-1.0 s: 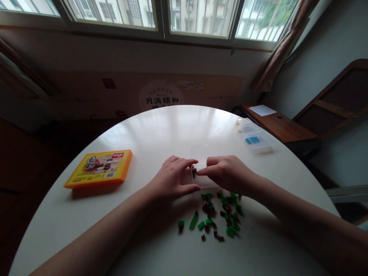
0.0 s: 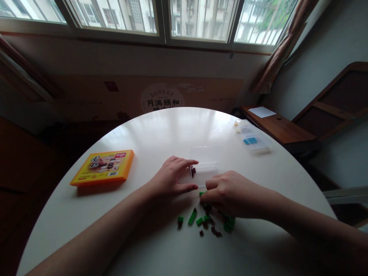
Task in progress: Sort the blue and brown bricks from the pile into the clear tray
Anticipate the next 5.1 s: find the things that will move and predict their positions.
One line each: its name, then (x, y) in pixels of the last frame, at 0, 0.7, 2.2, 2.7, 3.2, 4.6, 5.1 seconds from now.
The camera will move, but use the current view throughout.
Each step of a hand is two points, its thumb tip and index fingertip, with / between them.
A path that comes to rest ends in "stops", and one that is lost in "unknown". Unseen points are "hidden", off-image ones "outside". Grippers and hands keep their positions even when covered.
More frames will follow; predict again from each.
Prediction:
small brown brick: hidden hidden (204, 175) (203, 174) (201, 173) (197, 170) (197, 170)
right hand: (213, 202)/(216, 208) (210, 195)/(210, 198) (209, 175)/(204, 176) (208, 173)/(202, 174) stops

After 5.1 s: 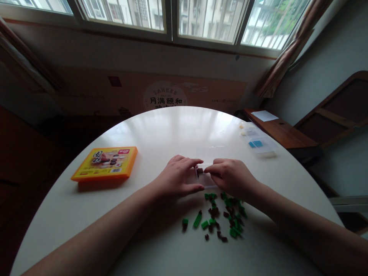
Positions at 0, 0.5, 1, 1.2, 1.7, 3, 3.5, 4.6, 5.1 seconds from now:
small brown brick: hidden hidden hidden hidden hidden hidden (211, 215) hidden (203, 182)
left hand: (203, 189)/(204, 164) (204, 189)/(205, 166) (202, 189)/(205, 166) (201, 189)/(205, 165) (201, 189)/(204, 166) (200, 214)/(210, 223) (205, 208)/(209, 215) (208, 216)/(210, 217) (200, 180)/(203, 183)
right hand: (212, 174)/(204, 175) (222, 183)/(213, 187) (224, 209)/(232, 216) (223, 209)/(231, 215) (228, 207)/(237, 212) (239, 214)/(242, 226) (236, 213)/(237, 223) (234, 217)/(239, 222) (235, 211)/(231, 215)

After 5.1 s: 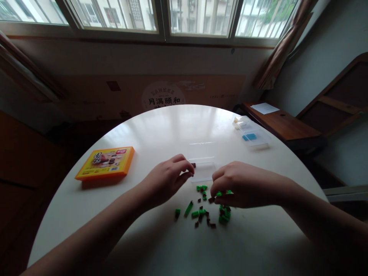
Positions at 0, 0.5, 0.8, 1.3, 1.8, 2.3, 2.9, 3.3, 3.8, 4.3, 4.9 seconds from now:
small brown brick: (213, 198) (207, 171) (205, 172) (205, 173) hidden hidden (201, 174) (201, 173) (197, 172) (195, 170) (193, 171)
left hand: (189, 174)/(193, 177) (191, 174)/(193, 176) (195, 173)/(198, 175) (196, 170)/(198, 171) (191, 176)/(189, 167) (193, 183)/(193, 165) stops
right hand: (221, 200)/(218, 204) (209, 171)/(207, 172) (208, 171)/(205, 172) (207, 171)/(204, 172) (204, 172)/(202, 173) (210, 177)/(197, 181) (205, 172)/(196, 174) (209, 170)/(200, 174) (209, 172)/(197, 175) stops

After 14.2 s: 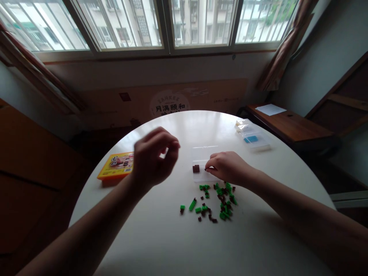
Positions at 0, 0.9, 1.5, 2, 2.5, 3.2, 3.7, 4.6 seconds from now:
left hand: (182, 150)/(182, 143) (195, 177)/(197, 163) stops
right hand: (210, 169)/(208, 172) (210, 170)/(203, 172) (209, 170)/(200, 169) stops

